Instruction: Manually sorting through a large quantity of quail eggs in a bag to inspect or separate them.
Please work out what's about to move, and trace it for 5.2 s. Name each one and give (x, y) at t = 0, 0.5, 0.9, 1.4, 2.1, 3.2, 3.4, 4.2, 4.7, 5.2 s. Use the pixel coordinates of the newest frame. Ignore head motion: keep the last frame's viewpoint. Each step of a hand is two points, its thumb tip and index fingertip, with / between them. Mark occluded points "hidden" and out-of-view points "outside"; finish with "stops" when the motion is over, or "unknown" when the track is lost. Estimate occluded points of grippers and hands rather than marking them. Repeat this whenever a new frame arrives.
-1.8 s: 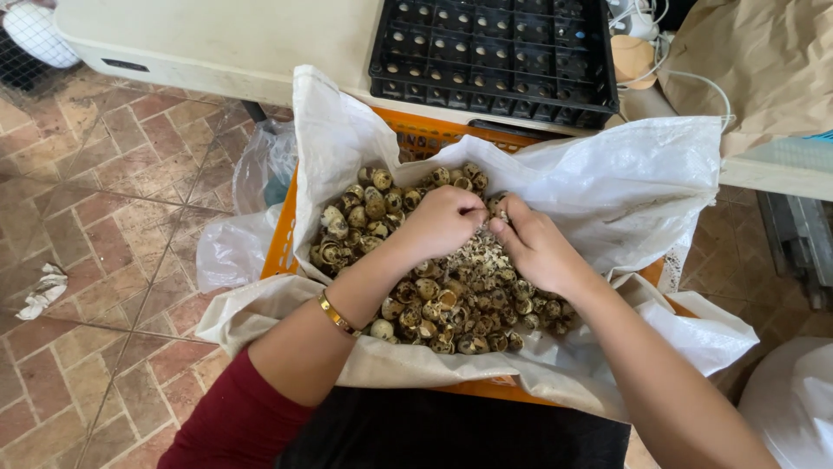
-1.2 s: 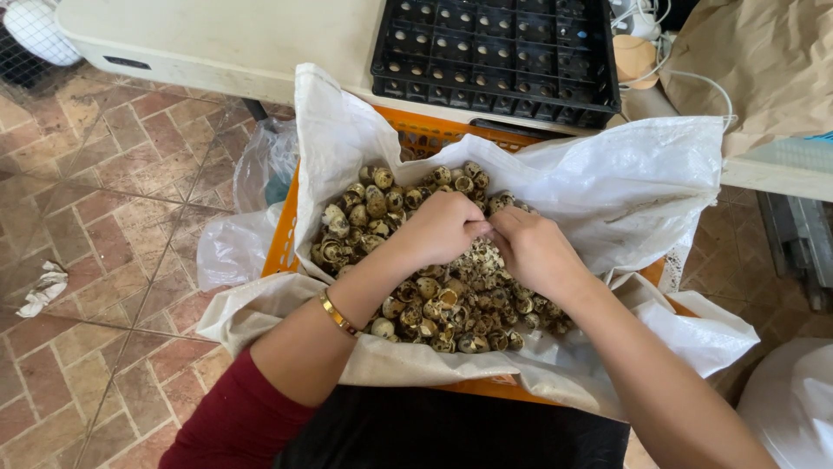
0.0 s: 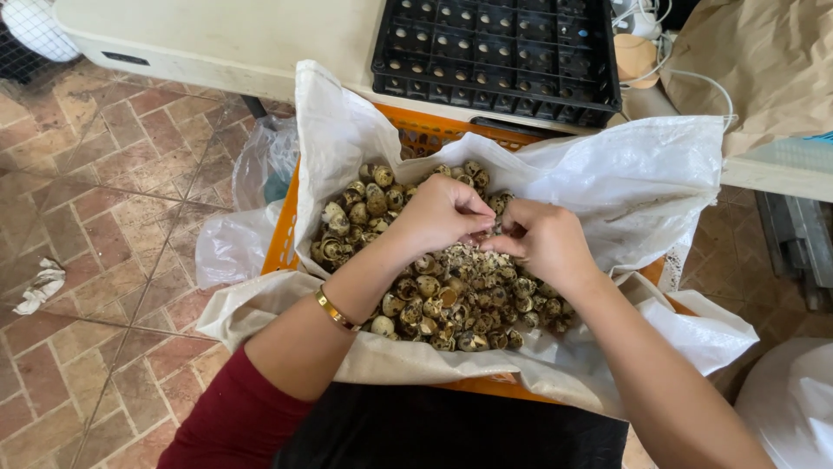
speckled quail eggshell: (496, 227) (496, 222) (495, 219) (497, 216) (502, 210) (490, 227) (494, 229) (495, 231) (501, 224) (488, 229)
left hand: (493, 221)/(493, 213) (502, 229)/(481, 220) (491, 224)/(495, 211) (502, 222)/(504, 210) (499, 221)/(505, 226) (482, 224)/(476, 231) (481, 228)/(469, 241) (491, 235)/(483, 226) (493, 217)/(468, 239) (479, 237)/(480, 229)
right hand: (478, 237)/(511, 236) (481, 235)/(491, 233) (498, 219)/(499, 229) (501, 210)/(512, 242) (506, 204)/(512, 271) (505, 244)/(504, 250) (506, 239)/(510, 250) (506, 234)/(506, 237) (504, 230)/(502, 233) (504, 231)/(500, 232)

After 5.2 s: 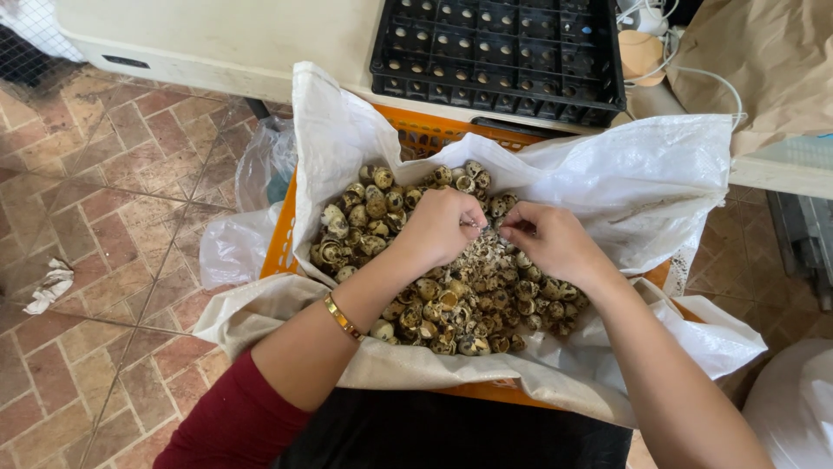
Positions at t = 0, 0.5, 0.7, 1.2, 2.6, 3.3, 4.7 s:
speckled quail eggshell: hidden hidden hidden (471, 196) (475, 214) (496, 207) (482, 204)
left hand: (479, 236)/(481, 228) (486, 212)/(483, 225) (482, 199)/(488, 205) (490, 201)/(482, 190) (495, 226)/(496, 228) (497, 206)/(489, 237) (488, 208)/(482, 212)
right hand: (504, 229)/(500, 231) (503, 236)/(505, 253) (503, 206)/(506, 253) (473, 269)/(471, 233) (513, 206)/(509, 198) (505, 204)/(501, 200) (518, 199)/(509, 202)

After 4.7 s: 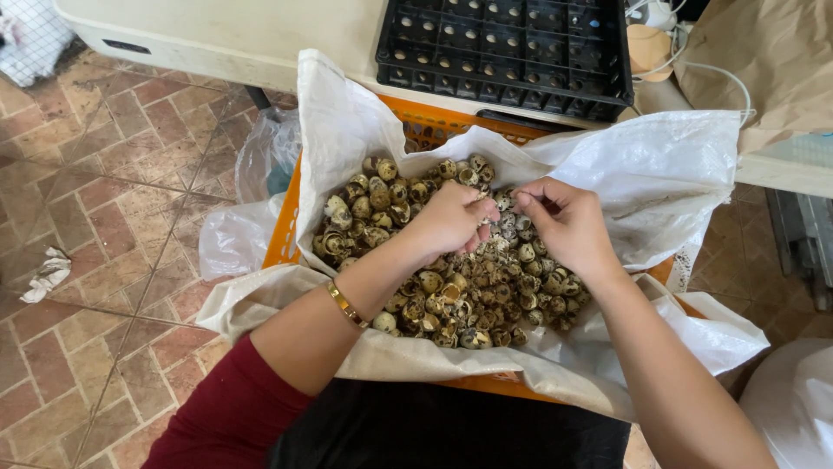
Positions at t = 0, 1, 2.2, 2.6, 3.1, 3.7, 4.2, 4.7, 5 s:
speckled quail eggshell: (484, 198) (503, 205) (493, 202) (508, 208) (492, 219) (507, 196) (502, 216) (502, 219) (496, 221)
left hand: (490, 202)/(483, 206) (500, 211)/(499, 233) (491, 208)/(477, 230) (504, 204)/(491, 238) (501, 207)/(504, 230) (504, 189)/(498, 225) (497, 210)/(488, 235) (505, 219)/(492, 247) (499, 202)/(485, 250)
right hand: (521, 194)/(512, 196) (493, 218)/(498, 220) (494, 228)/(509, 231) (500, 217)/(498, 205) (493, 212)/(506, 230) (511, 194)/(499, 227) (511, 200)/(516, 245) (503, 202)/(497, 242) (499, 201)/(489, 238)

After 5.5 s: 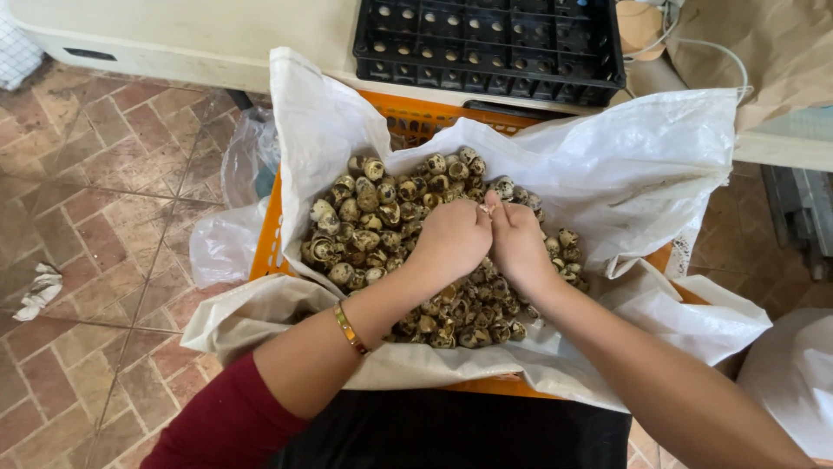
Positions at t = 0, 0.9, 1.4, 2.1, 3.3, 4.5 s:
left hand: (485, 205)/(475, 247) (484, 215)/(477, 242) (494, 187)/(492, 214) (481, 193)/(484, 215) (478, 212)/(480, 194) (480, 222)/(480, 205)
right hand: (494, 201)/(482, 238) (491, 192)/(475, 236) (503, 185)/(490, 200) (479, 207)/(497, 230) (493, 216)/(489, 207) (495, 203)/(487, 205)

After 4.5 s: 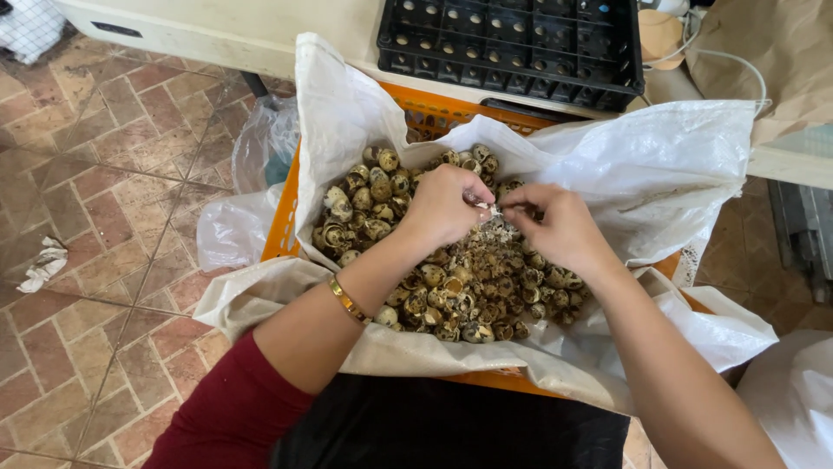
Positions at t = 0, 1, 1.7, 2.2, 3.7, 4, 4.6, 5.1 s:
left hand: (494, 222)/(495, 205) (485, 213)/(490, 209) (478, 227)/(493, 230) (470, 210)/(463, 217) (501, 211)/(503, 203) (495, 208)/(499, 203) (495, 212)/(489, 187) (510, 209)/(503, 205)
right hand: (510, 204)/(502, 206) (511, 225)/(504, 219) (528, 230)/(528, 231) (535, 224)/(542, 236) (518, 189)/(508, 223) (503, 205)/(501, 227) (484, 228)/(487, 205) (503, 217)/(502, 208)

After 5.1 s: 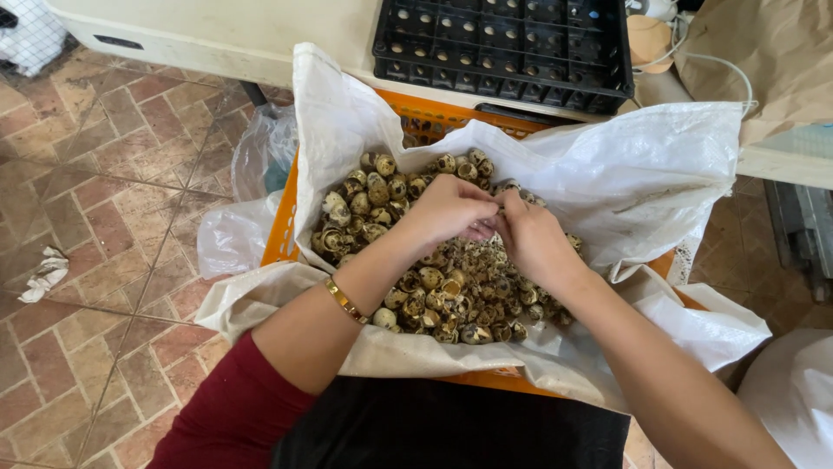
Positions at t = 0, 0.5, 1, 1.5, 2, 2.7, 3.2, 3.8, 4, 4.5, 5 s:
left hand: (504, 209)/(498, 206) (503, 214)/(500, 217) (485, 202)/(486, 191) (493, 191)/(486, 202) (491, 219)/(489, 209) (495, 227)/(495, 199) (500, 206)/(495, 210) (504, 227)/(481, 220) (498, 227)/(485, 217) (517, 229)/(512, 215) (501, 228)/(493, 229)
right hand: (498, 217)/(497, 208) (501, 215)/(504, 226) (484, 223)/(487, 196) (486, 216)/(496, 237) (488, 222)/(474, 215) (497, 204)/(501, 222) (504, 189)/(495, 227) (497, 204)/(505, 241) (490, 204)/(500, 240) (517, 184)/(499, 233) (497, 207)/(497, 236)

